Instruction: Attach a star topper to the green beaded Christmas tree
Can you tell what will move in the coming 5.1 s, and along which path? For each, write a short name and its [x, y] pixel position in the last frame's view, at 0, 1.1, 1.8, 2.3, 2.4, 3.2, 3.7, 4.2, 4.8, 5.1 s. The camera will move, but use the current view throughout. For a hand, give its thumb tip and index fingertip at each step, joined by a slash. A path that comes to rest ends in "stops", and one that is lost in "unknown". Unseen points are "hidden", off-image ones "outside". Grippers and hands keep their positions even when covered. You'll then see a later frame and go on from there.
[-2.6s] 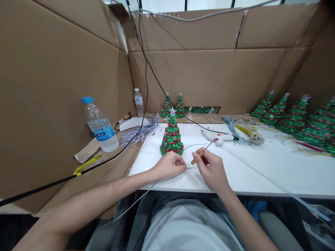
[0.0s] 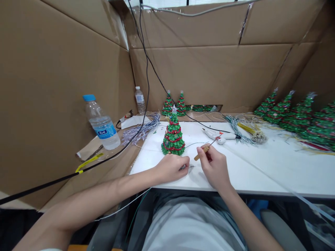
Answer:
wooden-handled awl: [205, 150] [204, 151] [195, 151] [200, 151] [200, 151] [206, 147] [204, 147] stops
thin white and green wires: [147, 190] [149, 189] [146, 191] [145, 191] [145, 191] [148, 190] [150, 189] [157, 186] [171, 169] [174, 162]
left hand: [185, 168]/[186, 170] [185, 168]/[187, 170] [185, 168]/[186, 171] [185, 169]/[187, 170] [186, 168]/[186, 170] [186, 166]/[187, 169] [186, 159]/[186, 162] [180, 143]/[177, 147] [181, 145]/[178, 148] [181, 146]/[179, 149]
right hand: [199, 149]/[201, 157] [198, 151]/[198, 158] [190, 155]/[196, 163] [194, 152]/[198, 160] [194, 152]/[198, 160] [205, 149]/[206, 154] [195, 146]/[195, 144] [190, 145]/[188, 145] [186, 130]/[191, 133] [192, 119]/[196, 125]

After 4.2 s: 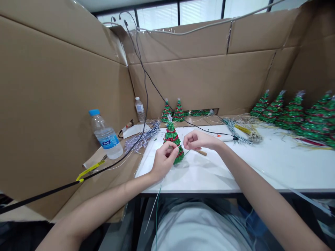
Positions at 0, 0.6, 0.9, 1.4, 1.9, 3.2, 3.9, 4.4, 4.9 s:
thin white and green wires: [160, 190] [172, 173] [174, 166] [184, 140] [185, 141] [185, 140] [187, 140] [186, 139] [197, 130]
right hand: [188, 149]/[186, 150] [183, 135]/[188, 137] [187, 126]/[192, 130] [185, 128]/[192, 135] [176, 148]/[185, 153] [184, 138]/[191, 142] [187, 137]/[192, 140] [186, 136]/[191, 139] [181, 143]/[185, 145]

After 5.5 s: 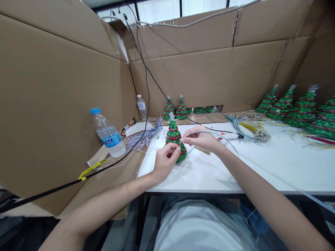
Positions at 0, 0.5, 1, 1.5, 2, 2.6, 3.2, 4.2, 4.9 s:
thin white and green wires: [208, 132] [212, 129] [205, 136] [208, 148] [207, 143] [209, 139] [207, 142] [211, 142] [210, 147]
left hand: [180, 148]/[180, 153] [180, 149]/[180, 153] [167, 139]/[166, 137] [175, 144]/[168, 131] [176, 145]/[169, 132] [177, 145]/[172, 130] [178, 148]/[171, 131] [177, 145]/[167, 130] [177, 144]/[166, 131]
right hand: [179, 142]/[183, 144] [181, 134]/[185, 137] [177, 125]/[177, 129] [177, 127]/[177, 131] [175, 126]/[176, 131] stops

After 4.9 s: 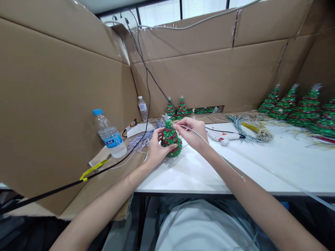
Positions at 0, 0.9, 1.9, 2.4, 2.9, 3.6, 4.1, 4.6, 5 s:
thin white and green wires: [210, 147] [187, 164] [194, 160] [194, 154] [195, 154] [208, 151] [202, 153] [191, 159] [191, 160]
right hand: [174, 126]/[175, 128] [173, 129]/[173, 133] [171, 131]/[172, 133] [171, 132]/[172, 132] [170, 131]/[172, 130] [173, 129]/[175, 130] [175, 129]/[174, 133] [174, 131]/[173, 135] [176, 132]/[176, 137]

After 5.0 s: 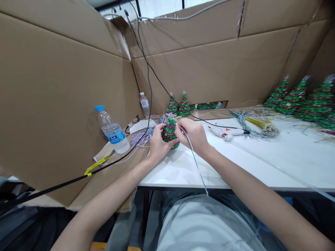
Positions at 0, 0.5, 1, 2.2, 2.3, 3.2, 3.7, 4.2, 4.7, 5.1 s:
thin white and green wires: [194, 155] [197, 153] [196, 150] [198, 147] [200, 151] [198, 152] [200, 148] [197, 145] [192, 146] [192, 144]

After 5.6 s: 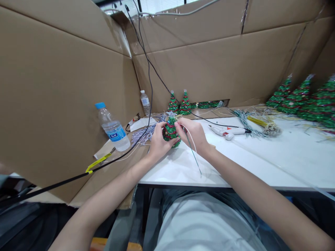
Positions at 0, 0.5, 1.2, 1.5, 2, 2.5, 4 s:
thin white and green wires: [192, 142] [191, 142] [197, 139] [197, 137] [200, 130] [195, 131] [197, 134]

